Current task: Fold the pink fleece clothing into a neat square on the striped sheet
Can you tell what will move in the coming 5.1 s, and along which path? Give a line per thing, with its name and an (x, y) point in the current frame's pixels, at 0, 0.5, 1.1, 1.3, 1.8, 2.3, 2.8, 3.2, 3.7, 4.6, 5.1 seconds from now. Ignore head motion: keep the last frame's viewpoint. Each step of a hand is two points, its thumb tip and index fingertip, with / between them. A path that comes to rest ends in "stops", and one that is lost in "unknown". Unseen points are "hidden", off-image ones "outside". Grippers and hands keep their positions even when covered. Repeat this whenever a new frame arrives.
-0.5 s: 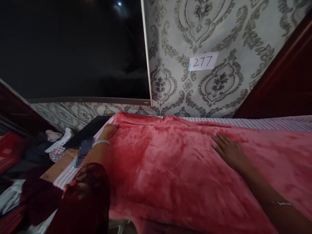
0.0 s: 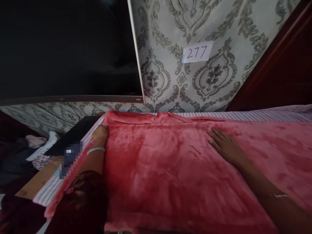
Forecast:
right hand: (210, 141)/(207, 132) (209, 139)/(207, 130) (249, 165)/(243, 150) (263, 173)/(256, 157) outside/(294, 207) outside outside outside outside (213, 162)/(209, 144) (299, 156)/(300, 147)

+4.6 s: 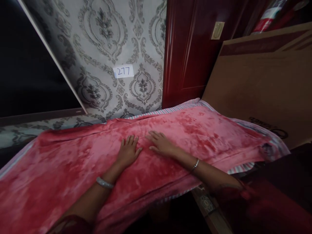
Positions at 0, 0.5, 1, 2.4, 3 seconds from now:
right hand: (149, 149)/(146, 137) (192, 129)/(193, 124) (199, 128)/(201, 124) (158, 137)/(155, 135) (158, 136)/(155, 132)

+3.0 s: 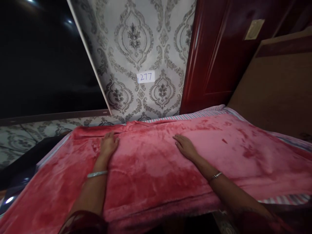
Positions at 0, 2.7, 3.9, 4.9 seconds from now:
left hand: (118, 138)/(115, 132) (142, 144)/(145, 136) (115, 144)/(114, 139) (82, 145)/(77, 143)
right hand: (176, 141)/(173, 137) (270, 137)/(266, 136) (174, 147)/(171, 140) (176, 149)/(172, 141)

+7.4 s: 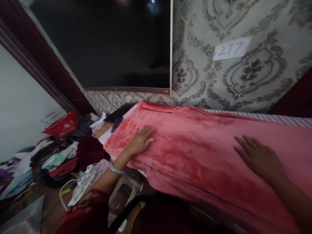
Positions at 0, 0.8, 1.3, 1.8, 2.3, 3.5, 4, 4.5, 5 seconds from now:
left hand: (152, 139)/(153, 129) (178, 148)/(180, 135) (199, 164)/(201, 148) (174, 149)/(176, 137) (190, 150)/(192, 137) (196, 143)/(199, 135) (194, 143)/(197, 135) (194, 144)/(198, 135) (194, 146)/(200, 137)
right hand: (239, 148)/(236, 138) (230, 147)/(228, 135) (209, 161)/(206, 147) (209, 161)/(206, 148) (209, 159)/(208, 145) (250, 171)/(247, 157) (248, 176)/(242, 160) (248, 172)/(243, 158) (250, 171)/(245, 159)

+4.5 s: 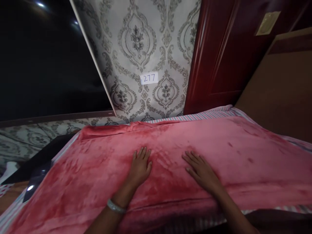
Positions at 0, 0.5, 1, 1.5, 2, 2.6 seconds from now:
left hand: (149, 162)/(150, 151) (149, 164)/(152, 153) (150, 160)/(151, 150) (189, 176)/(186, 160) (174, 183)/(172, 165) (118, 167)/(115, 158)
right hand: (187, 167)/(181, 157) (187, 165)/(183, 156) (185, 163)/(181, 154) (205, 164)/(204, 153) (204, 167)/(202, 156) (204, 167)/(202, 156)

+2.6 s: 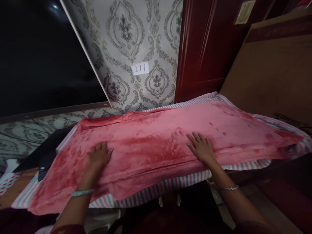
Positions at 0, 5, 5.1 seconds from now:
left hand: (117, 150)/(114, 143) (37, 199)/(30, 207) (28, 198)/(22, 206)

